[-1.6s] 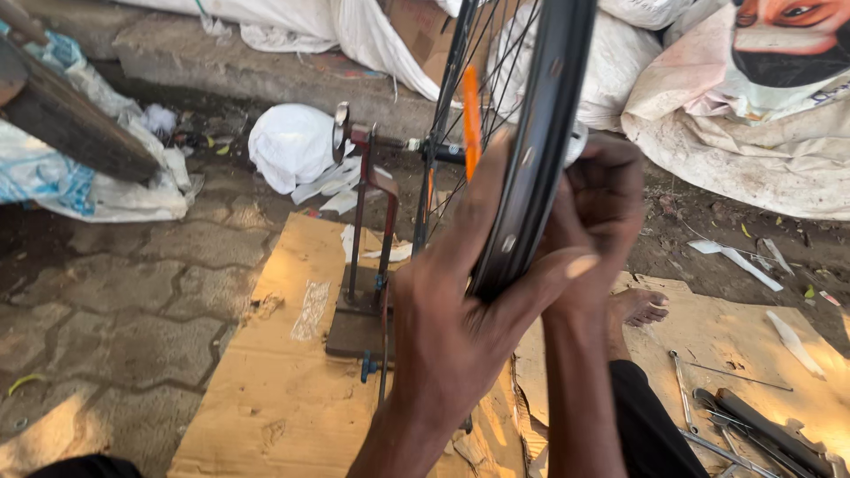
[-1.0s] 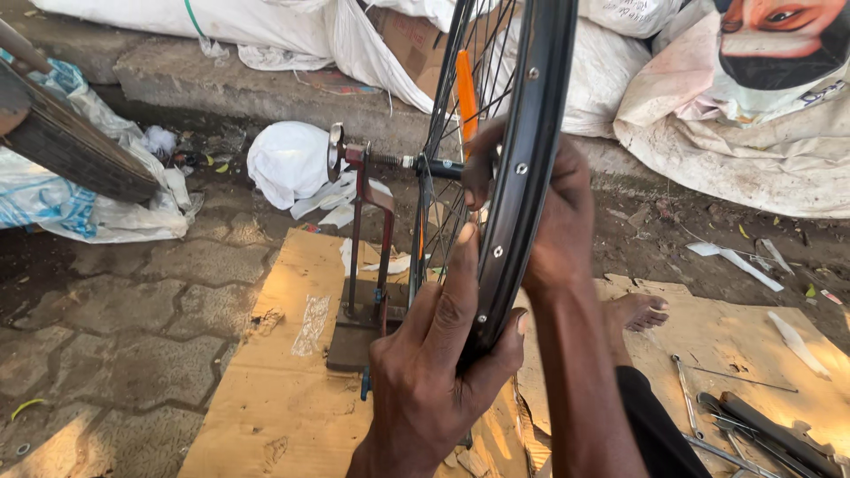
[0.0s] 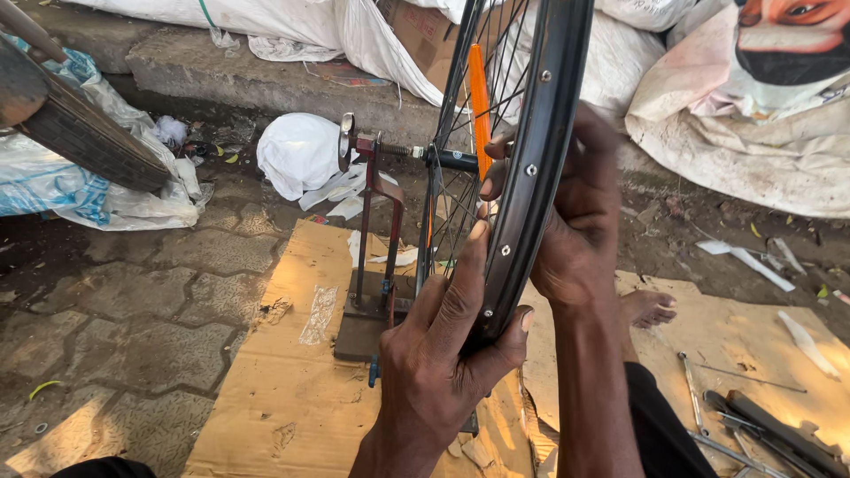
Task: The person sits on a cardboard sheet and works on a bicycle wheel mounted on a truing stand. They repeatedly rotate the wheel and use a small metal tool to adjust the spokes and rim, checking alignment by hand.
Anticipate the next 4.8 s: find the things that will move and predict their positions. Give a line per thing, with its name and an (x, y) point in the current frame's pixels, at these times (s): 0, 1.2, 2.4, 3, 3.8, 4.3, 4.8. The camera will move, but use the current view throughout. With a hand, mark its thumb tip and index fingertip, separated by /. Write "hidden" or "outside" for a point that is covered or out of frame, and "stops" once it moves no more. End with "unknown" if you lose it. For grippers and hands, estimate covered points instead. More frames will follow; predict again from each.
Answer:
black bicycle wheel: (535, 153) (518, 185) (529, 161) (531, 162) (529, 171) (524, 177) (514, 188)
round silver spoke wrench: hidden hidden hidden (501, 164) (495, 167) (487, 163) (479, 159)
left hand: (527, 317)/(468, 228) (525, 306)/(464, 222) (493, 274)/(468, 203) (493, 284)/(470, 215) (488, 280)/(469, 209) (486, 265)/(444, 186) (474, 289)/(463, 224)
right hand: (521, 191)/(541, 138) (490, 174)/(516, 138) (511, 142)/(540, 134) (494, 154)/(489, 163) (545, 191)/(535, 181) (524, 188)/(528, 152) (504, 172)/(492, 140)

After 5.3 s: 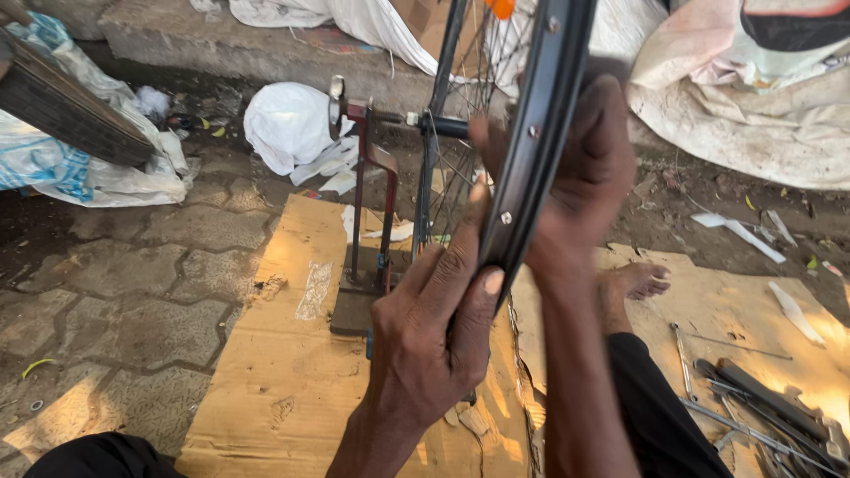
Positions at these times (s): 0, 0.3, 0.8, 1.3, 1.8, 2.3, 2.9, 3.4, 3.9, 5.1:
black bicycle wheel: (534, 139) (541, 143) (542, 142) (537, 145) (538, 149) (531, 168) (538, 151) (555, 134) (544, 151) (526, 170)
round silver spoke wrench: hidden hidden hidden (493, 123) (508, 106) (523, 87) (519, 98) (515, 106) hidden hidden
left hand: (489, 269)/(471, 195) (488, 270)/(475, 199) (507, 275)/(447, 177) (482, 282)/(469, 213) (481, 287)/(472, 216) (484, 276)/(471, 206) (491, 267)/(476, 200) (507, 267)/(482, 198) (487, 283)/(475, 215) (475, 291)/(471, 227)
right hand: (493, 124)/(550, 145) (516, 159)/(555, 168) (528, 173)/(550, 132) (548, 114)/(520, 101) (496, 142)/(553, 136) (507, 97)/(496, 84) (511, 131)/(546, 104) (533, 134)/(517, 113) (515, 162)/(508, 93) (535, 177)/(535, 173)

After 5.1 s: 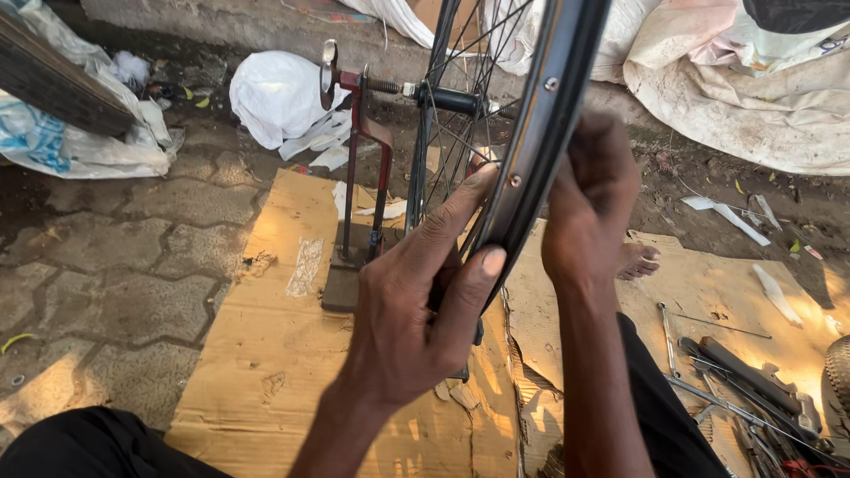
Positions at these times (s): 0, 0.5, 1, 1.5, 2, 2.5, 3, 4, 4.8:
black bicycle wheel: (538, 133) (531, 181) (518, 191) (516, 173) (522, 172) (520, 167) (525, 166) (529, 168) (506, 228)
left hand: (483, 257)/(478, 192) (342, 286)/(372, 268) (455, 265)/(436, 247) (500, 258)/(443, 265) (497, 262)/(445, 272) (497, 257)/(453, 272) (498, 262)/(451, 273) (491, 269)/(443, 285) (472, 253)/(500, 229)
right hand: (543, 144)/(543, 140) (472, 369)/(484, 368) (461, 367)/(473, 366) (459, 368)/(471, 364) (461, 368)/(471, 366) (462, 368)/(470, 367) (464, 370)/(471, 369) (470, 366)/(476, 368) (470, 366)/(472, 359)

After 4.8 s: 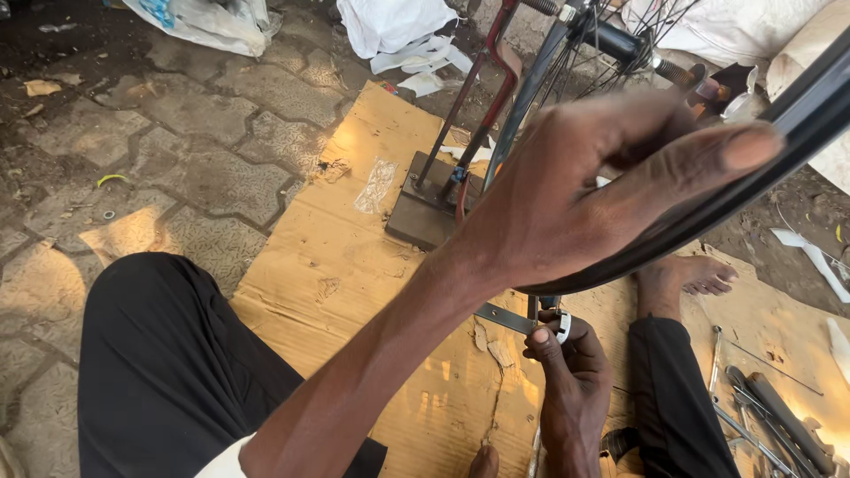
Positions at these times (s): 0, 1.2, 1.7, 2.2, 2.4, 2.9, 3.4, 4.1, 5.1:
black bicycle wheel: (730, 186) (683, 130) (599, 116) (721, 56) (730, 45) (767, 34) (763, 47) (732, 49) (737, 51)
round silver spoke wrench: (563, 327) (622, 298) (596, 254) (735, 169) (735, 146) (800, 173) (760, 150) (732, 140) (710, 149)
left hand: (711, 201)/(689, 190) (545, 289)/(513, 252) (519, 278)/(517, 264) (634, 194)/(635, 185) (633, 196)/(635, 185) (666, 178)/(663, 162) (660, 185)/(620, 144) (639, 199)/(587, 156) (635, 188)/(590, 112)
right hand: (539, 331)/(540, 325) (615, 304)/(590, 298) (573, 276)/(619, 239) (738, 186)/(761, 155) (759, 164)/(762, 141) (782, 181)/(823, 177) (766, 174)/(799, 175) (748, 169)/(787, 164) (703, 169)/(716, 158)

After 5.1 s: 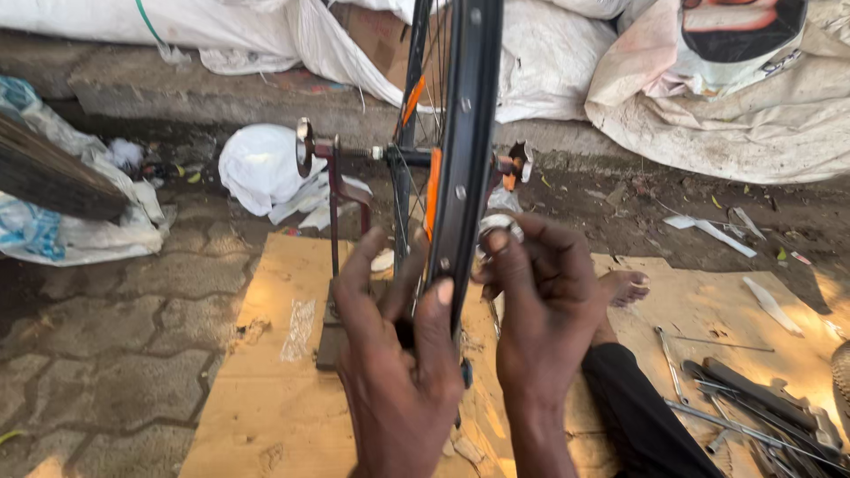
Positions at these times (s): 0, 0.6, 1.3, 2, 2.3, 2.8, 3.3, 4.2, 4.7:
black bicycle wheel: (461, 173) (468, 179) (471, 162) (475, 160) (476, 159) (480, 155) (471, 168) (471, 162) (465, 164)
round silver spoke wrench: (499, 231) (520, 238) (547, 236) (580, 233) (506, 217) (523, 227) (500, 225) hidden hidden
left hand: (438, 291)/(384, 242) (441, 289)/(437, 260) (446, 275)/(436, 246) (449, 272)/(432, 224) (452, 272)/(420, 220) (449, 278)/(391, 230) (445, 281)/(423, 223) (461, 284)/(433, 259) (455, 289)/(419, 265)
right hand: (500, 248)/(508, 235) (510, 267)/(535, 259) (490, 203)/(477, 165) (554, 240)/(586, 235) (513, 240)/(536, 230) (526, 249)/(548, 244) (507, 232)/(508, 215) (480, 228)/(499, 188) (481, 179)/(445, 169)

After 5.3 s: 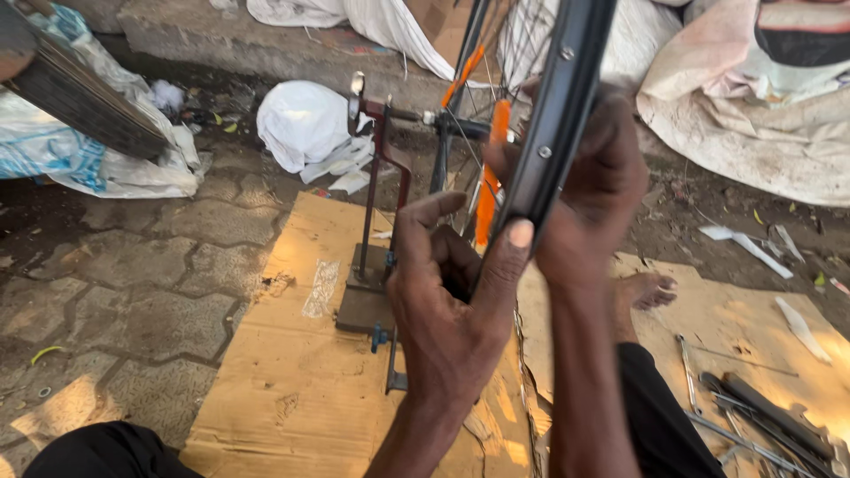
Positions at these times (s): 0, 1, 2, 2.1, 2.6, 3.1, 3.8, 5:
black bicycle wheel: (547, 139) (552, 131) (545, 141) (546, 142) (538, 142) (553, 138) (528, 187) (544, 157)
round silver spoke wrench: hidden hidden hidden hidden (575, 131) hidden hidden (518, 137)
left hand: (521, 231)/(467, 202) (491, 288)/(479, 225) (487, 276)/(482, 204) (487, 276)/(481, 207) (482, 252)/(443, 188) (486, 287)/(480, 218) (487, 266)/(475, 209) (490, 280)/(483, 215)
right hand: (497, 133)/(564, 155) (539, 194)/(536, 157) (515, 185)/(572, 184) (522, 194)/(567, 189) (531, 184)/(576, 166) (572, 113)/(527, 101) (574, 119)/(589, 110) (547, 153)/(557, 94)

